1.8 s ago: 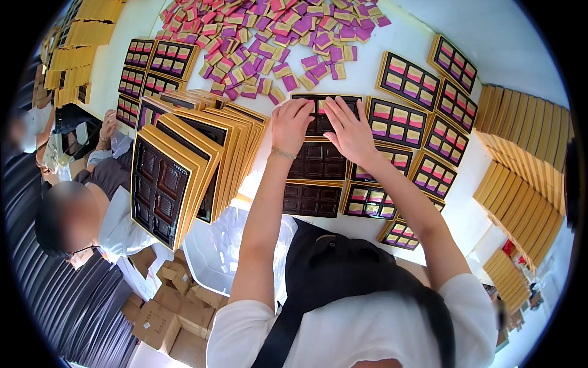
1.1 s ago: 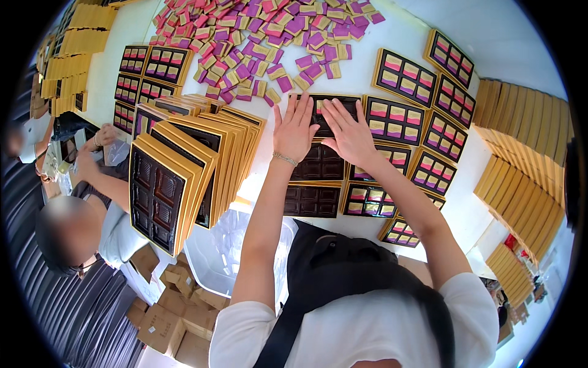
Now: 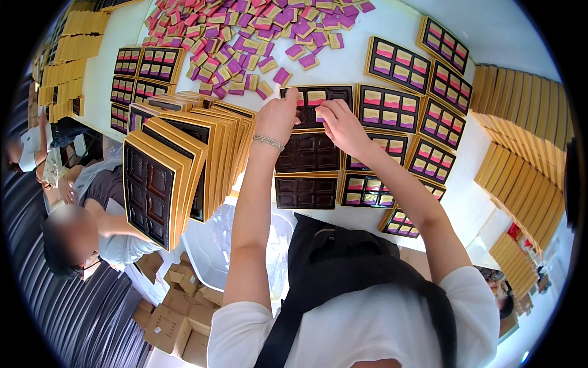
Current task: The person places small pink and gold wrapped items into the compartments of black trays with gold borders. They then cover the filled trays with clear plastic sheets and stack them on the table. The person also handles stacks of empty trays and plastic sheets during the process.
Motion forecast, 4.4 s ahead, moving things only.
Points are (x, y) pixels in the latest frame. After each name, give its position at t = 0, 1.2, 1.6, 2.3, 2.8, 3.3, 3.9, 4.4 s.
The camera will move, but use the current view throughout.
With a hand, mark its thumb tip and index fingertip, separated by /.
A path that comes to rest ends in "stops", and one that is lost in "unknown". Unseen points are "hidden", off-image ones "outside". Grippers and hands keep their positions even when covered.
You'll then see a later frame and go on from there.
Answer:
purple and gold packet: hidden (310, 62) (338, 91) (336, 116) stops
purple and gold packet: hidden hidden (295, 77) (303, 152) hidden hidden (313, 160) (313, 160)
left hand: (295, 117)/(300, 97) (289, 72)/(279, 70) (289, 72)/(289, 68) (299, 147)/(305, 143) (317, 176)/(313, 155) (305, 120)/(296, 99) (273, 27)/(265, 14) (275, 15)/(267, 10)
right hand: (327, 125)/(320, 111) (313, 60)/(309, 55) (342, 86)/(334, 83) (336, 132)/(335, 112) (347, 115)/(344, 97) (314, 19)/(313, 15) (303, 24)/(299, 13) (332, 41)/(323, 32)

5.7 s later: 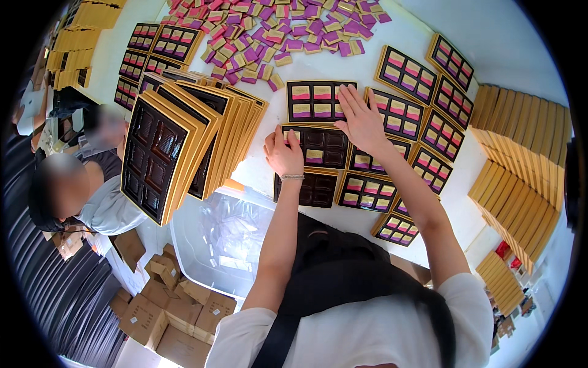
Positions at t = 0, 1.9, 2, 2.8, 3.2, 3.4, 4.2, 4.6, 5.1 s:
pink and gold packet: hidden hidden hidden outside (315, 22) (323, 36) (341, 138) stops
pink and gold packet: hidden hidden hidden hidden hidden (282, 32) (285, 182) (286, 178) (291, 183)
left hand: (291, 133)/(279, 125) (324, 165)/(324, 135) (323, 165)/(324, 135) (286, 23)/(276, 18) (286, 15)/(275, 14) (291, 35)/(282, 29) (283, 179)/(287, 176) (287, 176)/(279, 167) (293, 178)/(285, 170)
right hand: (336, 122)/(343, 94) (330, 179)/(336, 155) (328, 183)/(337, 154) (304, 4)/outside (301, 6)/(296, 3) (330, 43)/(322, 37) (353, 150)/(345, 136) (344, 155)/(342, 136) (309, 25)/(305, 16)

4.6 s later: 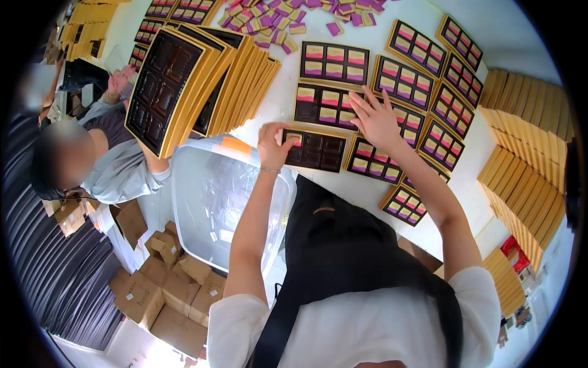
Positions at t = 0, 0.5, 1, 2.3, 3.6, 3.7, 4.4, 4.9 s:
pink and gold packet: hidden hidden hidden (306, 135) (316, 144) stops
pink and gold packet: hidden hidden outside (339, 148) stops
purple and gold packet: hidden hidden hidden hidden hidden hidden (371, 23) (378, 52)
left hand: (294, 140)/(288, 129) (301, 143)/(293, 134) outside (308, 139)/(312, 128) (316, 173)/(318, 147) (318, 174)/(318, 149) (334, 99)/(333, 81) (341, 30)/(336, 22)
right hand: (353, 120)/(352, 100) outside outside (345, 151)/(340, 143) (329, 174)/(332, 152) (333, 165)/(334, 147) (370, 21)/(370, 16) (385, 54)/(383, 38)

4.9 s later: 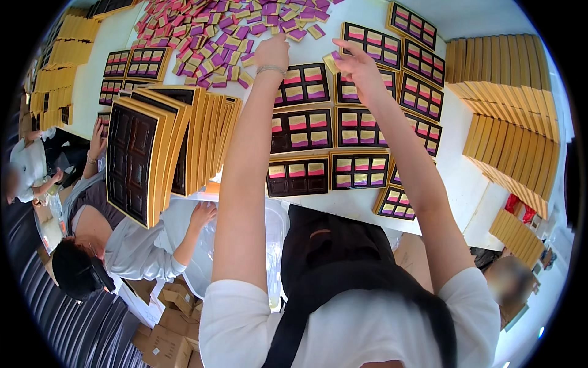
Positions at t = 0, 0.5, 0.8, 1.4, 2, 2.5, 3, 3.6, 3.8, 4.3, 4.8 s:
purple and gold packet: (332, 63) (332, 167) (317, 181) (316, 183) (316, 184) (316, 184) (316, 184) (316, 184) (316, 184) (316, 184) hidden
purple and gold packet: hidden hidden hidden hidden hidden hidden (316, 37) (356, 69) (366, 84) (359, 149) (294, 175)
purple and gold packet: hidden hidden hidden hidden hidden hidden hidden hidden hidden (286, 155) (276, 180)
left hand: (291, 48)/(284, 42) (272, 135)/(266, 131) (273, 131)/(265, 131) (279, 131)/(258, 117) (289, 147)/(276, 121) (290, 70)/(277, 61) (297, 34)/(284, 25) (297, 37)/(295, 27) (279, 34)/(273, 25) (287, 160)/(278, 137) (276, 180)/(269, 183)
right hand: (339, 63)/(333, 46) (333, 162)/(334, 156) (320, 180)/(321, 176) (310, 210)/(310, 183) (327, 137)/(328, 107) (309, 36)/(315, 24) (318, 37)/(313, 28) (361, 74)/(361, 55) (373, 90)/(372, 74) (368, 155)/(365, 147) (300, 178)/(290, 171)

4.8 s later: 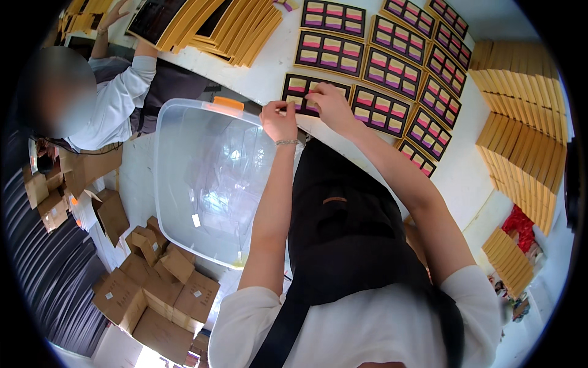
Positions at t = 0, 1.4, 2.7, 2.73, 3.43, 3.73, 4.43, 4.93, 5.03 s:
bunch of clear plastic lids: hidden hidden (246, 186) (246, 185) (248, 186) (245, 184) (210, 201) outside outside
left hand: (290, 104)/(283, 105) (240, 218)/(222, 230) (278, 195)/(259, 184) (279, 197)/(261, 185) (260, 205)/(237, 188) (258, 204)/(238, 187) (202, 237)/(187, 205) (390, 4)/outside outside
right hand: (316, 106)/(308, 96) (249, 158)/(253, 144) (239, 175)/(250, 166) (239, 176)/(250, 166) (257, 172)/(257, 164) (249, 174)/(249, 171) (217, 177)/(215, 172) (455, 16)/(442, 3) outside

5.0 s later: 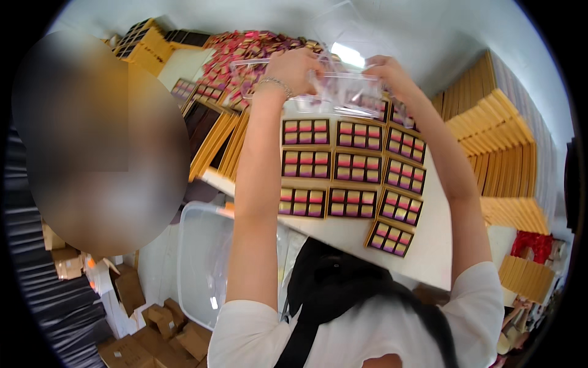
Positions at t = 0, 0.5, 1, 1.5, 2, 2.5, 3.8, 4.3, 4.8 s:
black tray with gold border: (306, 132) (306, 132) (306, 132) (309, 139) (307, 122) (307, 122) (311, 118) stops
pink and gold packet: (290, 126) (290, 126) (290, 126) (290, 126) (292, 114) (292, 116) hidden (294, 115) (294, 115)
pink and gold packet: (306, 126) (306, 126) (306, 126) (306, 126) (306, 114) (307, 115) (308, 110) stops
purple and gold packet: (290, 138) (290, 138) (290, 138) (290, 138) (293, 127) (295, 128) hidden (298, 126) (298, 126)
purple and gold packet: (306, 138) (306, 138) (306, 138) (306, 138) (307, 123) stops
purple and gold packet: (321, 138) (321, 138) (321, 138) (321, 138) (323, 125) (324, 126) (325, 117) stops
bunch of clear plastic lids: (331, 85) (300, 60) (300, 67) stops
clear plastic lid: hidden hidden (312, 105) (329, 104) (306, 114) (305, 118) (311, 118) stops
clear plastic lid: hidden hidden hidden hidden hidden hidden (309, 82) (335, 132) (299, 160)
left hand: (312, 93)/(316, 79) (285, 82)/(286, 76) (303, 100)/(306, 95) (286, 137)/(282, 134) (282, 124)/(280, 122) (277, 123)/(281, 126) (297, 102)/(288, 92) (281, 159)/(278, 153) (274, 173)/(273, 167)
right hand: (367, 71)/(362, 63) (308, 68)/(319, 48) (332, 134)/(310, 98) (324, 132)/(336, 100) (325, 137)/(313, 102) (326, 133)/(307, 103) (327, 90)/(324, 85) (329, 174)/(331, 139) (318, 184)/(312, 144)

